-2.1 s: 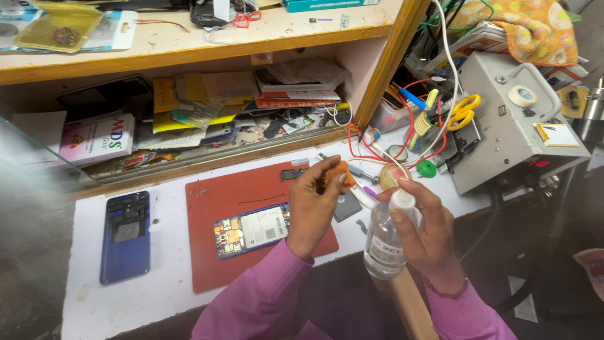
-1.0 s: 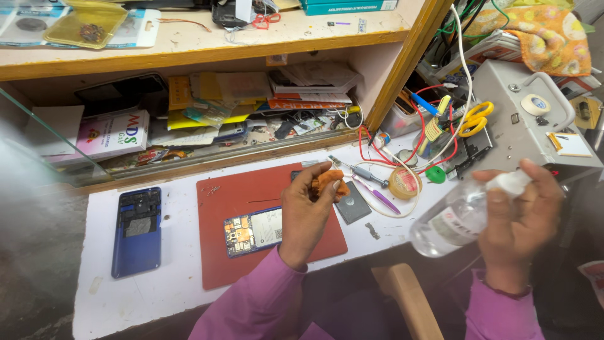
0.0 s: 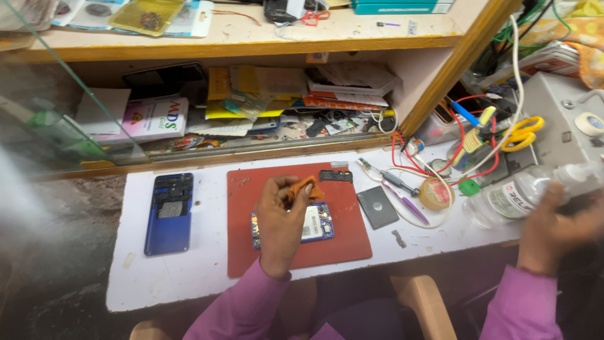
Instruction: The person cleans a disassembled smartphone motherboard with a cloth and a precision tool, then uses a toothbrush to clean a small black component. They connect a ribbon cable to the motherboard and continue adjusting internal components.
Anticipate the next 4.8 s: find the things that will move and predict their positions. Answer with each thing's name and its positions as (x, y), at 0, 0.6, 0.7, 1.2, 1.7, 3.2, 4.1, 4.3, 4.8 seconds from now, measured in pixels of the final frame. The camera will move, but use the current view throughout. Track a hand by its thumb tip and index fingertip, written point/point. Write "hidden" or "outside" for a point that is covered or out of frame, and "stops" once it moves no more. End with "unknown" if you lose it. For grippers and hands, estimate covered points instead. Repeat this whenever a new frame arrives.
small orange cloth: (306, 190) (278, 254) (276, 265) (233, 253) (228, 239) (241, 226) stops
silver precision screwdriver: (397, 182) (397, 182) (397, 182) (397, 182) (391, 181) (294, 240) (288, 237) (302, 233) (286, 239)
left hand: (306, 189)/(300, 182) (284, 277)/(281, 264) (278, 291)/(257, 252) (240, 259)/(242, 251) (233, 242)/(231, 234) (247, 228)/(244, 228) (249, 226)/(247, 226) (245, 222)/(248, 224) (250, 227)/(249, 227)
right hand: (564, 190)/(584, 180) (295, 263)/(291, 259) (290, 268)/(286, 265) (357, 199)/(358, 195) (394, 181)/(398, 175) (275, 241)/(275, 229) (268, 238)/(267, 227) (277, 232)/(275, 224) (267, 238)/(266, 227)

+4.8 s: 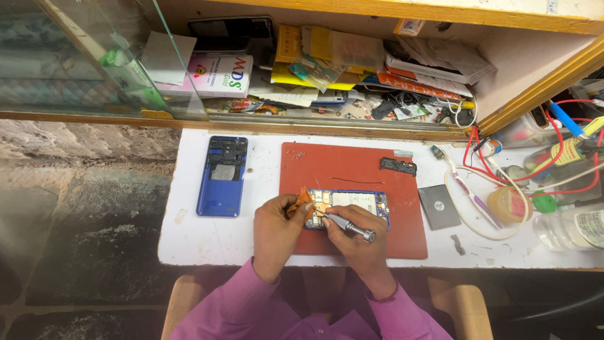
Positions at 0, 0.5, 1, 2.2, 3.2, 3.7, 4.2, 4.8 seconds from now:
small orange cloth: (301, 200) (301, 200) (294, 198) (260, 174) stops
silver precision screwdriver: (345, 225) (344, 225) (368, 220) (464, 206) (480, 180) (472, 206) stops
purple and white toothbrush: (470, 194) (470, 194) (470, 194) (470, 194) (483, 186) (488, 184) (436, 166) (396, 165)
small black phone speaker module: (398, 166) (398, 166) (398, 166) (398, 166) (374, 139) (359, 132) (354, 129) (357, 125)
left hand: (308, 204)/(305, 204) (308, 204)/(305, 203) (304, 199)/(303, 196) (321, 215)/(318, 198) (366, 116)/(397, 132) (347, 117)/(382, 116) (324, 103)/(374, 107) (319, 105)/(373, 105)
right hand: (326, 220)/(326, 208) (324, 220)/(326, 209) (346, 216)/(346, 205) (445, 196)/(451, 185) (450, 164)/(458, 162) (477, 197)/(478, 185) (420, 202)/(419, 173) (384, 195)/(384, 166)

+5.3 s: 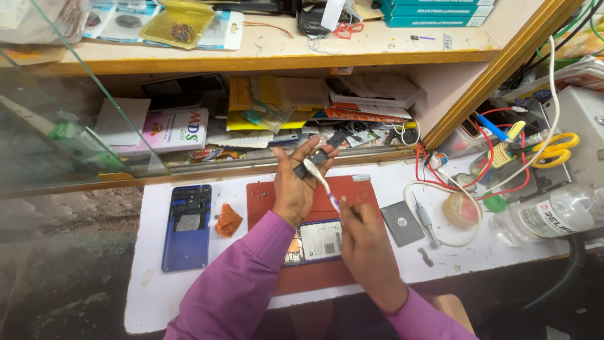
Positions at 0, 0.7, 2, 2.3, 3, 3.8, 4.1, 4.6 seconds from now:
purple and white toothbrush: (333, 200) (322, 204) (347, 191) (339, 196) (334, 196) (342, 191) (354, 157) (354, 183)
small black phone speaker module: (311, 162) (314, 160) (310, 164) (311, 163) (307, 163) (315, 168) (331, 165) (322, 156)
left hand: (274, 148)/(318, 140) (271, 148)/(314, 138) (274, 148)/(316, 138) (272, 147)/(314, 137) (268, 148)/(314, 139) (297, 147)/(314, 154) (323, 156)/(328, 162) (314, 152)/(322, 157)
right hand: (358, 218)/(351, 187) (339, 227)/(332, 204) (358, 211)/(351, 187) (349, 219)/(342, 196) (351, 215)/(343, 188) (343, 209)/(337, 195) (343, 168)/(341, 165) (362, 198)/(360, 179)

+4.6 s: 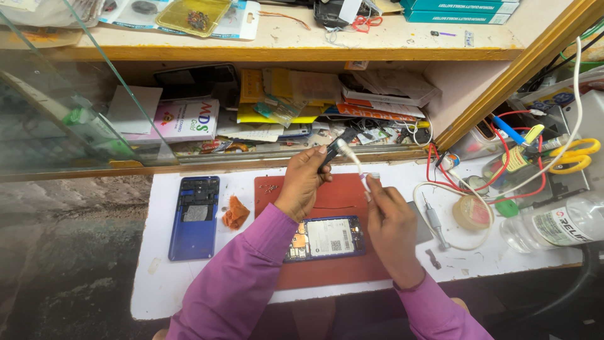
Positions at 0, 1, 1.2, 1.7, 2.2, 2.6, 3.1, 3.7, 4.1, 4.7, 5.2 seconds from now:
purple and white toothbrush: (364, 181) (376, 185) (356, 194) (427, 176) (438, 198) (450, 209) stops
small black phone speaker module: (330, 153) (332, 158) (340, 155) (325, 154) (333, 151) (343, 168) (349, 188) (354, 181) (362, 180) (347, 168) (339, 157)
left hand: (323, 148)/(331, 154) (340, 162)/(341, 153) (333, 162)/(336, 156) (324, 153)/(324, 141) (321, 153)/(321, 145) (330, 155)/(331, 160) (316, 147)/(322, 155) (344, 173)/(350, 163) (342, 171)/(350, 162) (343, 161)/(350, 149) (329, 148)/(337, 132)
right hand: (371, 197)/(369, 177) (377, 200)/(376, 179) (363, 210)/(363, 184) (430, 189)/(433, 175) (443, 200)/(448, 187) (398, 197)/(405, 176) (371, 190)/(359, 178) (371, 186)/(364, 179) (385, 176)/(368, 172) (363, 186)/(358, 182) (427, 211)/(438, 208)

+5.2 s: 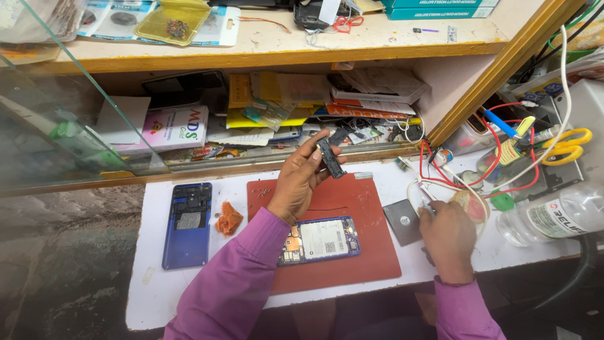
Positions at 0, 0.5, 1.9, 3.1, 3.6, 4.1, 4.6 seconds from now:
silver precision screwdriver: (429, 208) (394, 186) (350, 178) (349, 176) (349, 179) (352, 175) (368, 173)
left hand: (318, 150)/(326, 132) (316, 150)/(323, 128) (314, 154)/(334, 149) (315, 152)/(334, 150) (313, 153)/(335, 151) (313, 150)/(331, 146) (326, 164)/(332, 156)
right hand: (422, 208)/(433, 205) (392, 192)/(388, 164) (331, 170)/(337, 157) (330, 170)/(335, 157) (329, 173)/(333, 158) (331, 170)/(336, 156) (347, 166)/(353, 154)

